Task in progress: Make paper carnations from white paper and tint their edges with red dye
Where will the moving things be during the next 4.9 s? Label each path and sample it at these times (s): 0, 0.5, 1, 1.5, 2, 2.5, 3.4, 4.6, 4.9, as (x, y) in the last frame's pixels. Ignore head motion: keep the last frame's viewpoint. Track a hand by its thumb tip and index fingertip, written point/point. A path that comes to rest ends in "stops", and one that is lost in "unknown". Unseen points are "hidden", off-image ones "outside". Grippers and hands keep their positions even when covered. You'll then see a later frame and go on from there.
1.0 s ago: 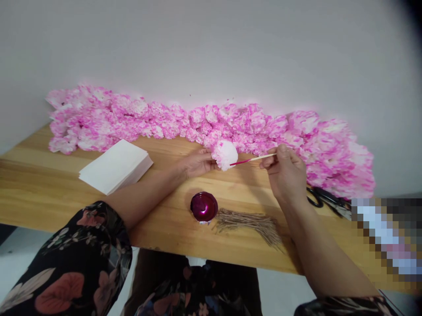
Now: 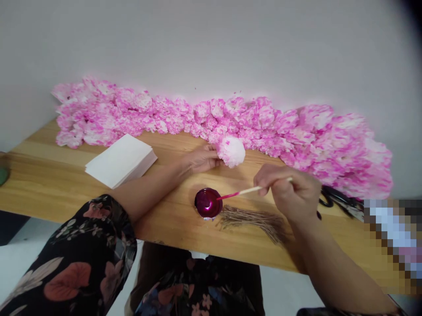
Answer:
white and pink paper carnation: (231, 151) (232, 151) (226, 145) (228, 138) (228, 141) (231, 141) stops
thin wooden brush with red tip: (251, 190) (223, 201) (223, 201) (223, 201) (225, 200) (244, 192) (267, 158) (266, 156) (266, 154)
left hand: (227, 154)/(226, 149) (227, 155)/(227, 151) (228, 147)/(225, 141) (230, 142)/(229, 137) (229, 147)/(226, 143) (227, 145)/(225, 143) (229, 147)/(226, 146) stops
right hand: (273, 177)/(261, 183) (224, 213)/(223, 210) (221, 216)/(223, 213) (220, 215)/(224, 213) (227, 211)/(227, 211) (252, 189)/(247, 197) (278, 159)/(275, 158) (276, 158)/(271, 156) (278, 158)/(272, 154)

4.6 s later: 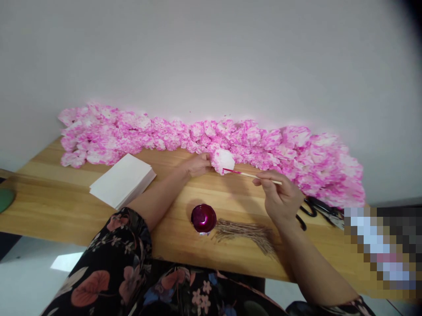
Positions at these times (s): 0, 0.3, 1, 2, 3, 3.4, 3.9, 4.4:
thin wooden brush with red tip: (252, 176) (252, 175) (248, 176) (256, 172) (253, 169) (247, 170) (262, 176) (262, 196)
right hand: (260, 178)/(256, 176) (261, 179)/(256, 175) (256, 182)/(250, 180) (265, 177)/(262, 172) (262, 175)/(259, 170) (256, 176)/(251, 172) (276, 183)/(268, 179) (282, 199)/(262, 202)

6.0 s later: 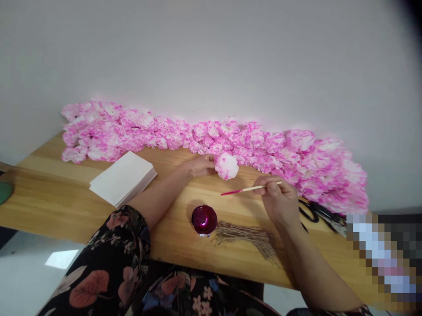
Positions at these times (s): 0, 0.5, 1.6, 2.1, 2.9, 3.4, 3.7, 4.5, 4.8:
thin wooden brush with red tip: (251, 189) (262, 171) (255, 170) (252, 175) (256, 179) (253, 178) (253, 179) (255, 176) (258, 174)
right hand: (267, 183)/(259, 184) (276, 171)/(273, 170) (267, 170)/(263, 168) (264, 175)/(259, 174) (271, 177)/(264, 178) (266, 177)/(260, 178) (265, 177)/(259, 179) (270, 170)/(264, 173) (274, 169)/(267, 173)

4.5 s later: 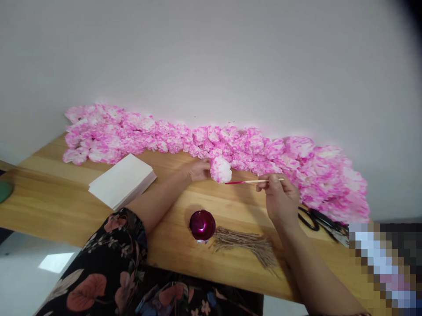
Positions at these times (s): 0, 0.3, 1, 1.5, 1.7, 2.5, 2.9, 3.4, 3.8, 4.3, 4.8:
white and pink paper carnation: (221, 170) (221, 172) (221, 177) (222, 179) stops
thin wooden brush with red tip: (254, 182) (257, 180) (255, 178) (259, 175) (259, 175) (216, 224) (235, 209) (262, 177) (260, 174) (257, 175) (257, 177)
left hand: (219, 171)/(213, 168) (218, 172)/(215, 169) (219, 178)/(217, 173) (221, 180)/(217, 176) (220, 179)/(217, 177) (225, 178)/(221, 175) (223, 180)/(223, 175) (222, 181)/(217, 178) stops
right hand: (270, 176)/(263, 179) (273, 176)/(267, 180) (273, 174)/(267, 179) (276, 173)/(270, 176) (276, 173)/(268, 174) (224, 235)/(218, 233) (245, 202)/(239, 207) (283, 177)/(275, 180) (277, 173)/(270, 174) (275, 173)/(268, 174) (274, 175)/(268, 177)

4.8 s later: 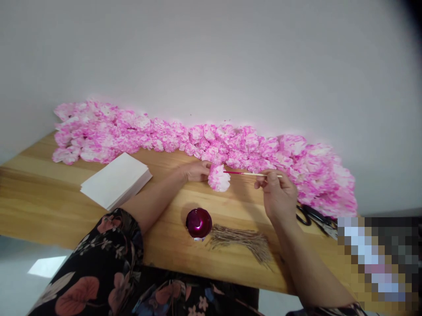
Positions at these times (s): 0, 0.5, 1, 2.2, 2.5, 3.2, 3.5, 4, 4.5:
white and pink paper carnation: (219, 178) (219, 176) (218, 175) hidden hidden (217, 171) stops
thin wooden brush with red tip: (253, 174) (256, 174) (257, 175) (256, 177) (253, 176) (253, 180) (252, 180) (251, 181) (230, 215)
right hand: (269, 172)/(263, 174) (273, 171)/(267, 174) (276, 170)/(270, 175) (275, 171)/(268, 175) (272, 171)/(264, 175) (278, 171)/(266, 177) (270, 173)/(262, 177) (268, 173)/(259, 178) (247, 214)/(236, 219)

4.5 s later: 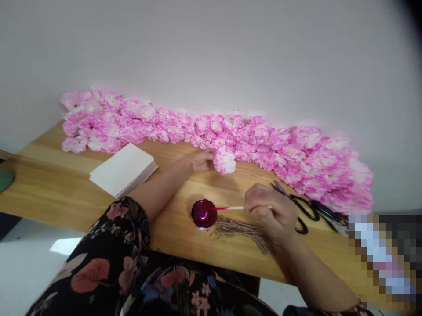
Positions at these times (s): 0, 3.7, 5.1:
white and pink paper carnation: (225, 161) (222, 164) (222, 169)
thin wooden brush with red tip: (237, 208) (261, 169) (258, 167)
left hand: (223, 159)/(216, 158) (219, 164)/(219, 161) (218, 168)/(221, 164)
right hand: (256, 208)/(244, 211) (280, 165)/(274, 170) (280, 162)/(272, 166)

